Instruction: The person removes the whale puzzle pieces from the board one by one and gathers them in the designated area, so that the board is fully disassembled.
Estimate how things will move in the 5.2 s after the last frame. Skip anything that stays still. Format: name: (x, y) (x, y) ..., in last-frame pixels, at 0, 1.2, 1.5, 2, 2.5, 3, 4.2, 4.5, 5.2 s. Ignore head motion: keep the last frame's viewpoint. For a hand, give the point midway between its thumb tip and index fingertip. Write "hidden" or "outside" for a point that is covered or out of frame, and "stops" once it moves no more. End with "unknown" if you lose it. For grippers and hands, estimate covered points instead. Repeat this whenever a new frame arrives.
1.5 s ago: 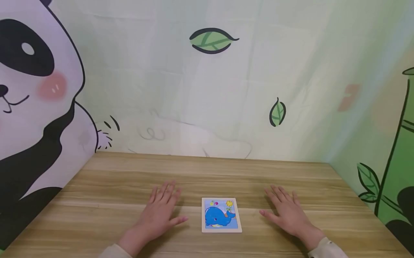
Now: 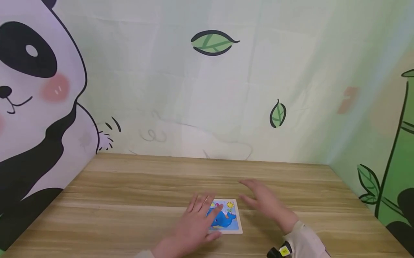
light blue corner puzzle piece: (210, 206) (210, 206) (210, 206) (209, 205) (210, 206) (210, 205) (213, 201) (214, 199) (230, 195)
left hand: (219, 211) (226, 225) stops
right hand: (234, 183) (213, 191) (210, 193) (208, 198) (209, 198) (210, 198) (212, 192) (213, 190) (227, 186)

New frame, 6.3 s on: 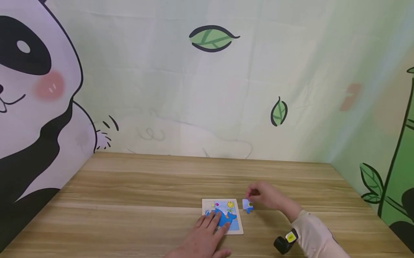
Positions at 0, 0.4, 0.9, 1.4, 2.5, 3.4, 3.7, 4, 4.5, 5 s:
right hand: (242, 194) (242, 194) (240, 194) (235, 191) (219, 192) (211, 197) (211, 199) stops

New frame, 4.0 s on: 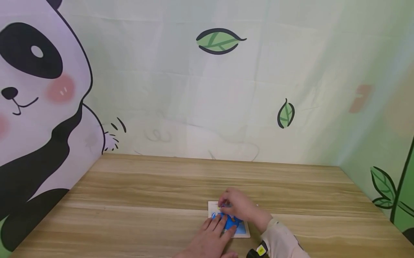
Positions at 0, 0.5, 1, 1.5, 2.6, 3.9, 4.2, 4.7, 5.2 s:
puzzle piece with magenta spot: (224, 206) (225, 208) (226, 208) (226, 207) (228, 206) (245, 199) (251, 201) (257, 203) (264, 207)
right hand: (217, 202) (217, 203) (219, 203) (220, 202) (221, 195) (239, 190) (244, 192) (250, 193) (255, 197)

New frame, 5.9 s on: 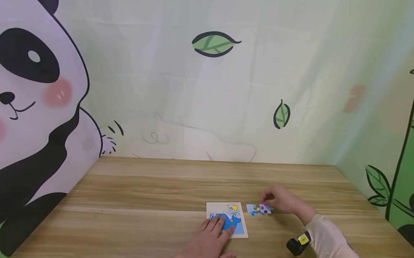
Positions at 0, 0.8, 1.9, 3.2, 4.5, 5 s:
puzzle piece with yellow sun: (235, 209) (235, 209) (235, 209) (235, 208) (237, 206) (242, 202)
right hand: (255, 198) (252, 198) (235, 194) (230, 200) (233, 197) (238, 192)

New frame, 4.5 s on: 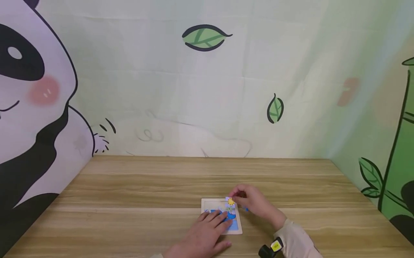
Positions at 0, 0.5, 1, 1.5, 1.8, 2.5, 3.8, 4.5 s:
puzzle piece with yellow sun: (231, 202) (236, 198) (246, 193) (255, 194) (260, 197) (268, 202) (271, 205) (271, 205)
right hand: (227, 193) (232, 188) (240, 184) (248, 184) (252, 187) (260, 191) (263, 195) (254, 188)

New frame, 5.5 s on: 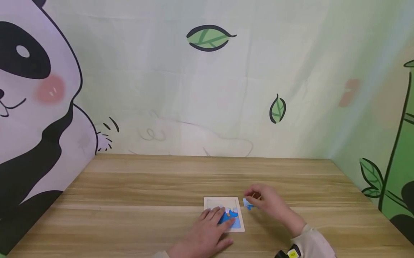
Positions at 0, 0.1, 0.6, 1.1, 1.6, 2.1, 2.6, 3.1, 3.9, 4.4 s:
right hand: (240, 193) (238, 194) (230, 201) (227, 201) (226, 204) (227, 204) (227, 204) (227, 204) (226, 202) (229, 200)

